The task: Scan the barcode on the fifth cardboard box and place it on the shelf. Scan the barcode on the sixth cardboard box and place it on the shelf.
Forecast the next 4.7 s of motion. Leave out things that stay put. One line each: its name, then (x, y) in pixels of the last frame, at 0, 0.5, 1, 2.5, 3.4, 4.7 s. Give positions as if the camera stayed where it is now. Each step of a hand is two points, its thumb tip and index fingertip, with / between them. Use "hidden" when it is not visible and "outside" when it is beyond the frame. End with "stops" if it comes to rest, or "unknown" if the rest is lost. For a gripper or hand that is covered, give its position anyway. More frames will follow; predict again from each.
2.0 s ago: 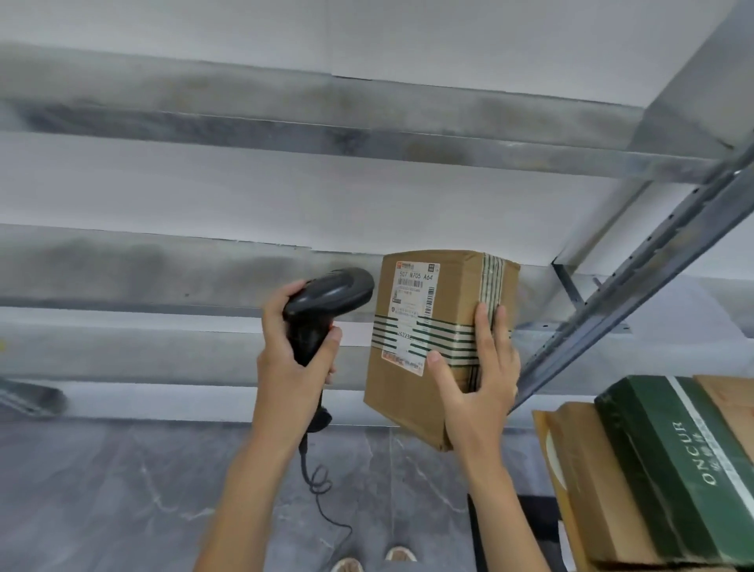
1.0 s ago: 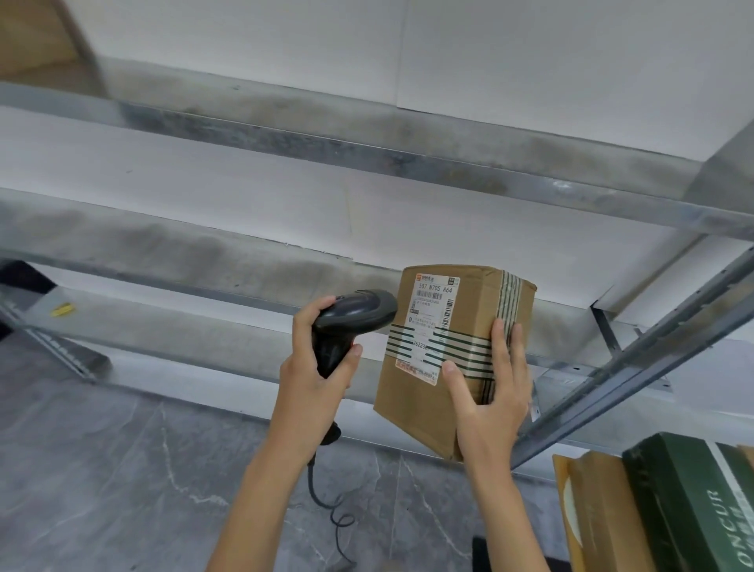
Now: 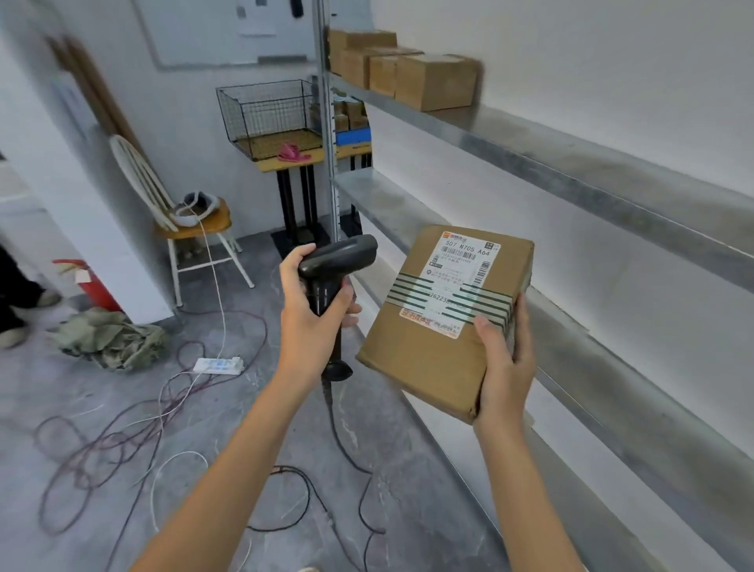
black handheld barcode scanner: (330, 283) (288, 196) (307, 124) (405, 59) (467, 181) hidden
cardboard box with green-striped tape: (448, 316) (357, 193) (358, 102) (450, 46) (408, 56) hidden
left hand: (345, 286)/(315, 248) (303, 201)/(276, 163) (323, 127)/(295, 90) (416, 63)/(397, 34) (479, 196)/(477, 148) unknown
right hand: (478, 315)/(519, 288) (406, 200)/(440, 186) (420, 128)/(456, 115) (439, 78)/(509, 68) (528, 232)/(604, 218) unknown

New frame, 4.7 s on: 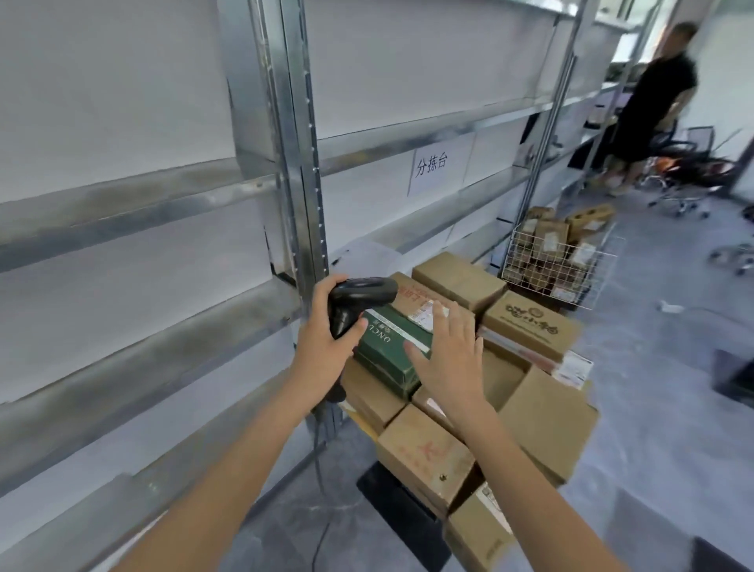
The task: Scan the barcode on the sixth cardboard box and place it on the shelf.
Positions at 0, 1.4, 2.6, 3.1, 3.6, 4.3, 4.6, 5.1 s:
black handheld barcode scanner: (350, 313) (470, 372) (440, 391) (353, 418) (141, 429) outside outside outside
cardboard box with black scribble on its label: (549, 422) (543, 413) (511, 416) (440, 421) (236, 391) outside outside outside
left hand: (363, 319)/(352, 276) (476, 382)/(472, 351) (457, 398)/(433, 365) (369, 413)/(343, 392) (167, 424)/(115, 401) outside outside outside
right hand: (408, 337)/(441, 297) (505, 397)/(563, 408) (477, 427)/(539, 393) (453, 435)/(453, 382) (275, 400)/(289, 344) (12, 457)/outside outside outside

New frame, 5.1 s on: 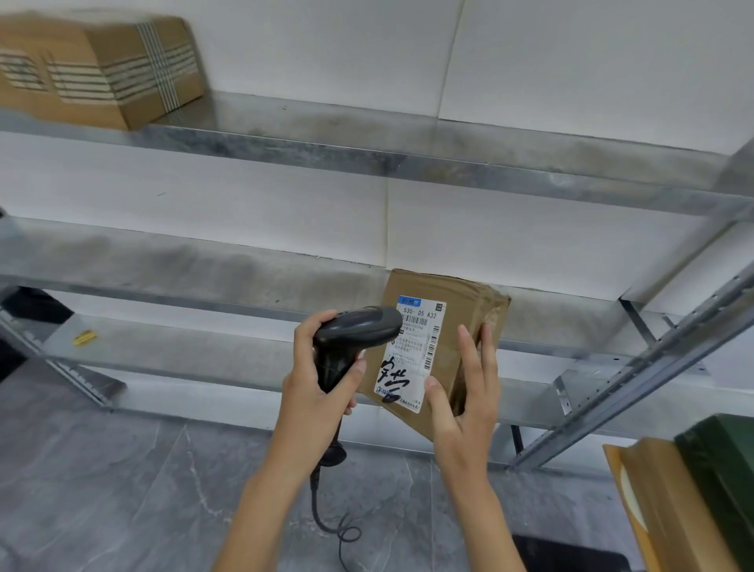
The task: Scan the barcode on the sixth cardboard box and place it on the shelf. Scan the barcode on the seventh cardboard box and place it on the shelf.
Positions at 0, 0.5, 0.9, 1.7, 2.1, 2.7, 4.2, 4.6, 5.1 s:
black handheld barcode scanner: (344, 351) (345, 354) (344, 349) (246, 376) (87, 378) outside (186, 68) (442, 129) outside
cardboard box with black scribble on its label: (434, 350) (438, 350) (440, 343) (365, 342) (271, 317) (221, 133) (217, 102) (217, 102) hidden
left hand: (361, 361)/(337, 314) (363, 365)/(339, 321) (361, 363)/(342, 314) (267, 382)/(225, 343) (123, 375)/(26, 343) (25, 136)/outside (214, 83)/(162, 17) (460, 147)/(451, 77) outside
right hand: (429, 379)/(462, 326) (433, 379)/(465, 326) (436, 373)/(469, 319) (384, 366)/(404, 300) (294, 332)/(304, 258) (205, 108)/(234, 48) (266, 76)/(311, 50) (516, 148)/(556, 122) outside

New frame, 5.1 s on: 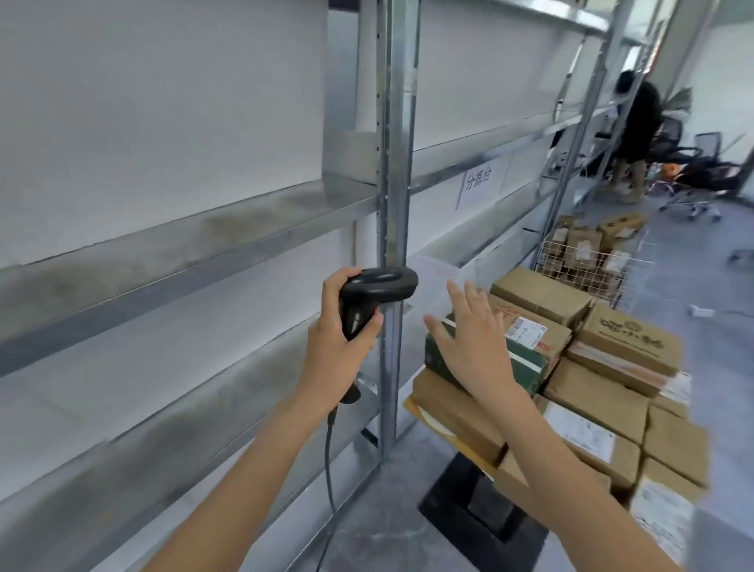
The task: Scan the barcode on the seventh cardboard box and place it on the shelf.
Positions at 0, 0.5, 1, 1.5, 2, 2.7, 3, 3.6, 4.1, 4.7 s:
black handheld barcode scanner: (365, 307) (498, 327) (521, 316) (558, 308) (571, 315) (565, 304) (549, 301) (559, 299) (558, 299) (531, 290)
cardboard box with black logo and white-orange tape: (627, 348) (627, 348) (627, 348) (627, 348) (627, 348) (639, 326) (604, 344) (607, 360) (623, 335) (597, 299)
left hand: (379, 315)/(363, 272) (507, 336)/(508, 297) (528, 329)/(528, 294) (565, 321)/(567, 287) (575, 328)/(576, 296) (570, 320)/(568, 284) (562, 302)/(540, 282) (572, 301)/(556, 280) (572, 301)/(551, 277) (544, 292)/(523, 274)
right hand: (430, 312)/(450, 278) (530, 366)/(557, 344) (536, 361)/(558, 344) (586, 338)/(617, 310) (589, 350)/(604, 306) (607, 323)/(642, 285) (603, 315)/(647, 306) (601, 325)/(659, 318) (604, 322)/(648, 292) (596, 300)/(629, 274)

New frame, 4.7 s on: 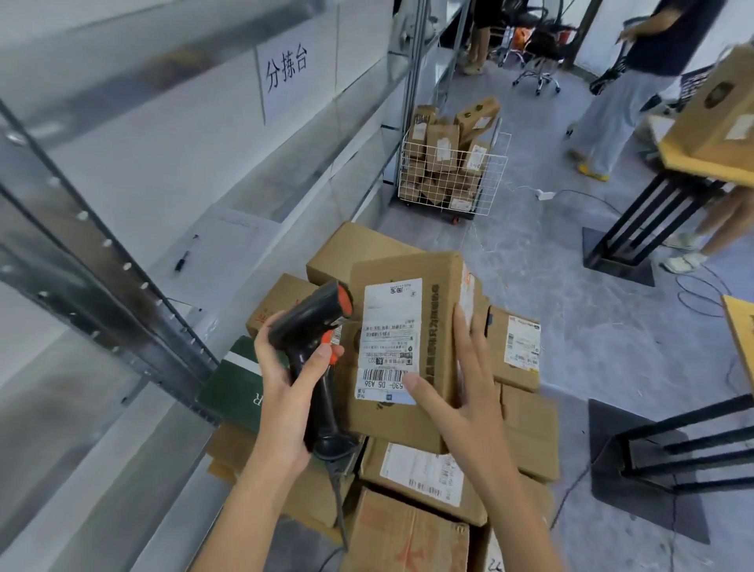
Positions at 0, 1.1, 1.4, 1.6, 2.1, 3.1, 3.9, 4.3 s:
black handheld barcode scanner: (310, 348) (164, 415) (179, 413) (184, 409) (192, 406) outside hidden hidden
cardboard box with black logo and white-orange tape: (415, 348) (322, 339) (340, 321) (345, 316) (357, 315) (247, 383) hidden hidden
left hand: (330, 349)/(295, 312) (191, 420)/(142, 373) (205, 421)/(157, 372) (209, 415)/(164, 367) (216, 416)/(174, 361) (33, 526)/outside unknown
right hand: (404, 379)/(460, 301) (311, 380)/(365, 319) (322, 371)/(376, 315) (324, 367)/(378, 311) (334, 363)/(389, 309) (249, 436)/(305, 359) outside unknown

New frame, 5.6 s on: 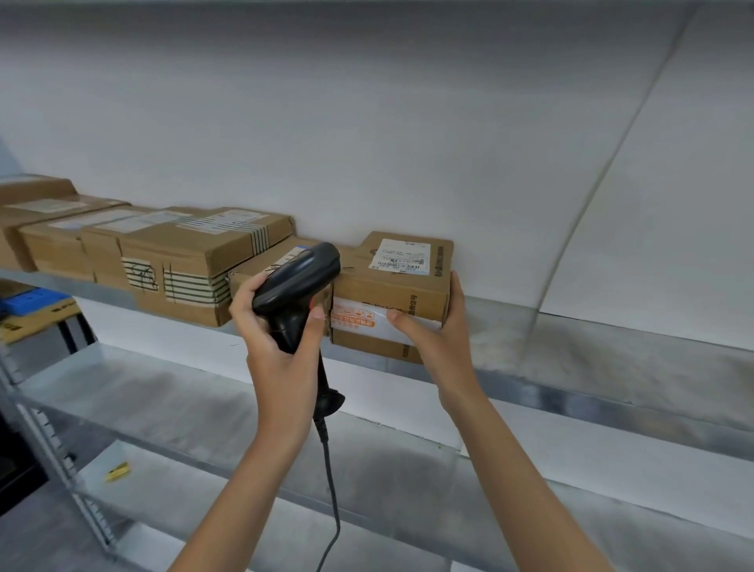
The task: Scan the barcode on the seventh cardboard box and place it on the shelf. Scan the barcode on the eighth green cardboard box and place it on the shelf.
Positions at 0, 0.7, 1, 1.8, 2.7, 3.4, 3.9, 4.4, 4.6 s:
black handheld barcode scanner: (295, 309) outside outside outside outside outside outside outside outside
cardboard box with black logo and white-orange tape: (394, 292) (502, 320) hidden hidden hidden hidden hidden hidden hidden
left hand: (321, 312)/(270, 276) outside outside outside outside outside outside outside outside
right hand: (386, 314)/(441, 266) outside outside outside outside unknown

